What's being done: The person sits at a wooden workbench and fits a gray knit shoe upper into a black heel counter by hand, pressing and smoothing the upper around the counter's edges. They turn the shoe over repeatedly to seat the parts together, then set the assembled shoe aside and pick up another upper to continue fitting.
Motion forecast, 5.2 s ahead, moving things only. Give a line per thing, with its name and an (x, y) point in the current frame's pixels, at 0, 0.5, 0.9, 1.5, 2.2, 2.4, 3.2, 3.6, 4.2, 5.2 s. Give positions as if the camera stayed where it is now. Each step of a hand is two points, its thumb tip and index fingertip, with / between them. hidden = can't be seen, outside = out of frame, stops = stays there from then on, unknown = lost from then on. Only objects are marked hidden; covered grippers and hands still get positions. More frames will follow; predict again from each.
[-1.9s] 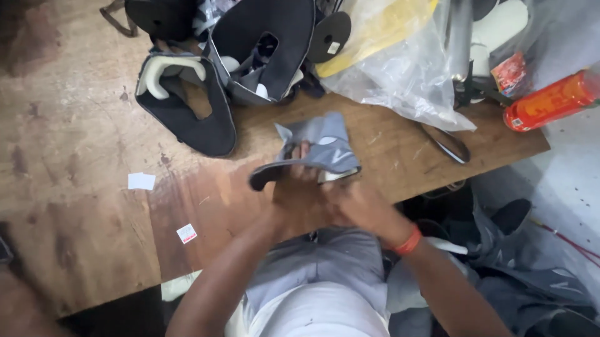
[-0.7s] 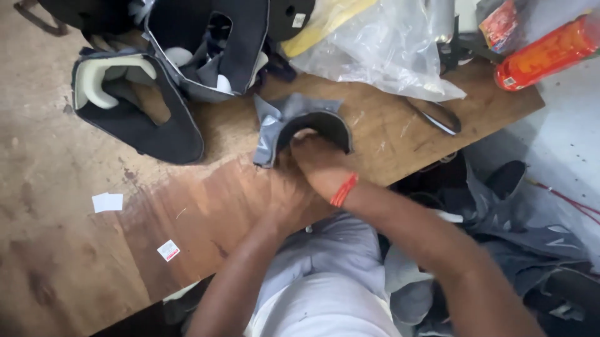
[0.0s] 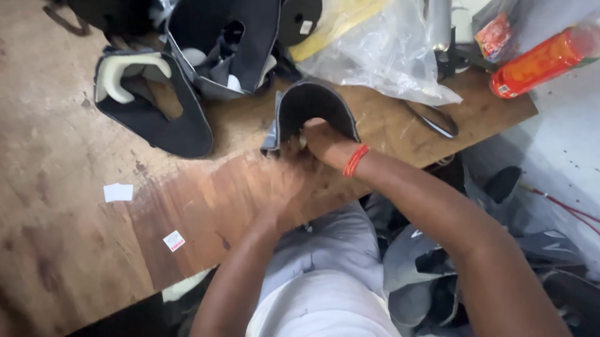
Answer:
gray knit shoe upper with black lining: (309, 110) (312, 131) (318, 123) (300, 96) (309, 123) (305, 127) (314, 147) (314, 134) (310, 126) (288, 139)
left hand: (320, 157)/(313, 142) (309, 157)/(305, 144) (293, 147)/(293, 133) (291, 128)/(288, 116) (301, 163)/(304, 134) (301, 143)/(304, 130) (306, 172)/(315, 145) (309, 201)/(309, 200) (290, 150)/(294, 142) (293, 131)/(291, 120)
right hand: (306, 134)/(305, 142) (329, 145)/(321, 122) (322, 148)/(312, 134) (324, 162)/(314, 140) (325, 159)/(314, 135) (324, 158)/(311, 138) (329, 165)/(313, 140) (338, 176)/(331, 168) (306, 168)/(299, 144) (319, 157)/(314, 143)

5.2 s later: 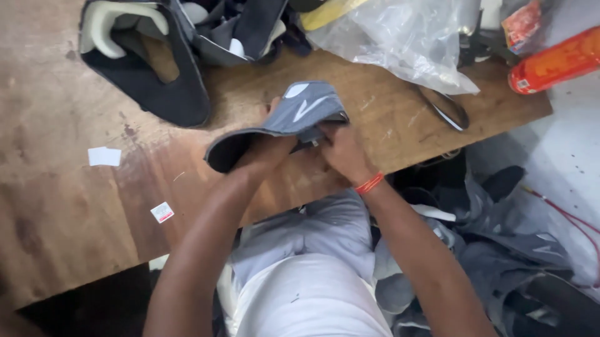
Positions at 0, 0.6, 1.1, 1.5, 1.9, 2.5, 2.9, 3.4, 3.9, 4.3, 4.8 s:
gray knit shoe upper with black lining: (289, 120) (289, 119) (290, 129) (289, 122) (292, 135) (265, 129) (298, 115) (314, 106) (317, 112) (320, 109) (325, 106)
left hand: (295, 112)/(293, 100) (292, 119)/(286, 103) (282, 136)/(281, 114) (286, 149)/(287, 126) (289, 166)/(287, 145) (306, 159)/(307, 139) (293, 133)/(284, 108) (287, 127)/(289, 106) (287, 129)/(292, 113) (285, 149)/(293, 126) (292, 144)/(302, 123)
right hand: (320, 142)/(315, 127) (326, 143)/(317, 128) (303, 164)/(312, 139) (314, 154)/(307, 137) (301, 144)/(295, 127) (299, 109)/(283, 86) (290, 175)/(282, 162) (304, 119)/(300, 110) (306, 126)/(302, 100) (314, 116)/(313, 99) (322, 114)/(318, 95)

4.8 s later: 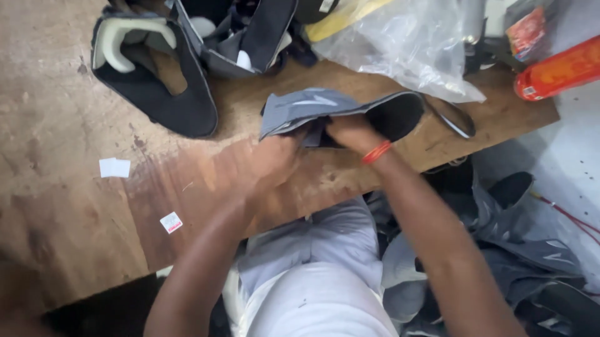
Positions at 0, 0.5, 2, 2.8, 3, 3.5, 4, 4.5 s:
gray knit shoe upper with black lining: (234, 30) (234, 30) (234, 30) (234, 30) (234, 30) (341, 29) (377, 205) (396, 246)
left hand: (296, 148)/(307, 127) (312, 157)/(308, 129) (334, 189)/(314, 178) (420, 138)/(446, 84) outside (235, 70)/(224, 47) (275, 147)/(282, 128) (294, 134)/(331, 105)
right hand: (326, 118)/(323, 99) (327, 123)/(326, 107) (307, 144)/(294, 130) (311, 174)/(309, 155) (319, 169)/(318, 149) (326, 161)/(344, 130) (371, 172)/(366, 144) (381, 183)/(369, 161)

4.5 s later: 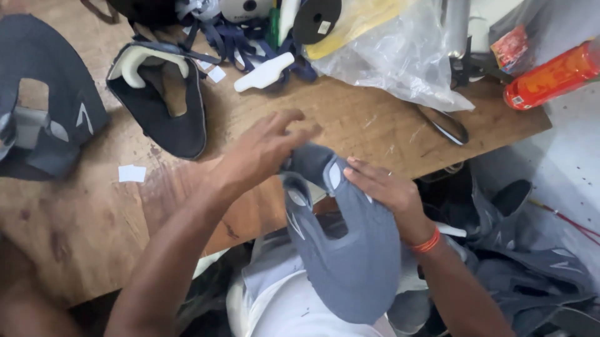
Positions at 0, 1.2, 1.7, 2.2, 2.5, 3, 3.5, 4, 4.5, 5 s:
gray knit shoe upper with black lining: (339, 229) (305, 133) (313, 104) (315, 104) (313, 110) (316, 93) (317, 88) (313, 133) (315, 138) (342, 133)
left hand: (283, 149)/(313, 122) (316, 153)/(318, 144) (296, 134)/(297, 124) (300, 146)/(301, 127) (312, 153)/(309, 131) (316, 147)/(310, 123) (318, 148)/(310, 123) (329, 174)/(324, 137) (323, 163)/(323, 141) (303, 129)/(306, 124)
right hand: (361, 193)/(348, 171) (318, 170)/(323, 171) (324, 141)/(327, 125) (321, 132)/(330, 125) (313, 134)/(315, 129) (319, 117)/(320, 117) (308, 117)/(309, 112) (314, 135)/(310, 128) (317, 140)/(306, 125) (328, 165)/(328, 137)

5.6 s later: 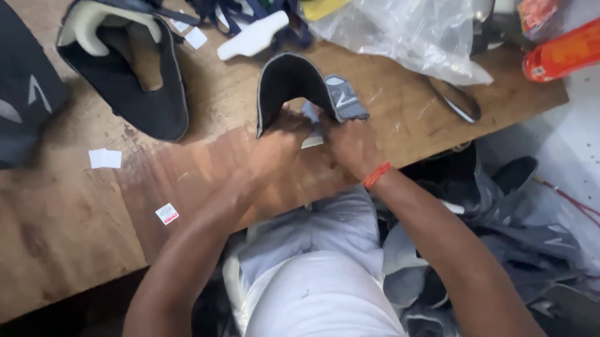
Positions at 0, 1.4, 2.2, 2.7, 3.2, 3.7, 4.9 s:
gray knit shoe upper with black lining: (307, 92) (316, 107) (327, 131) (328, 121) (339, 110) (285, 106) (296, 111)
left hand: (298, 139)/(310, 125) (310, 133)/(313, 112) (330, 156)/(335, 125) (349, 179)/(346, 142) (343, 180)/(337, 159) (293, 123)/(289, 99) (308, 115)/(313, 91)
right hand: (323, 119)/(322, 109) (329, 140)/(320, 118) (336, 139)/(321, 117) (331, 135)/(329, 113) (336, 129)/(328, 111) (308, 130)/(307, 115) (333, 130)/(327, 110)

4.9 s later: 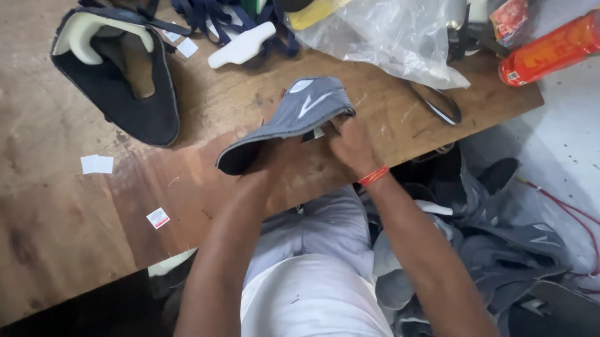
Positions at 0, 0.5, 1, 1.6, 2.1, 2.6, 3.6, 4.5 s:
gray knit shoe upper with black lining: (292, 117) (295, 121) (291, 127) (289, 124) (291, 124) (299, 125) (287, 127) (286, 115)
left hand: (305, 121)/(309, 98) (308, 117)/(310, 99) (304, 134)/(305, 103) (289, 135)/(292, 113) (279, 147)/(281, 125) (287, 163)/(288, 146) (304, 163)/(310, 140) (305, 145)/(307, 122)
right hand: (330, 136)/(323, 116) (327, 137)/(323, 123) (323, 147)/(322, 136) (298, 175)/(303, 135) (303, 162)/(301, 136) (330, 134)/(327, 127) (320, 132)/(321, 127) (326, 118)/(317, 99)

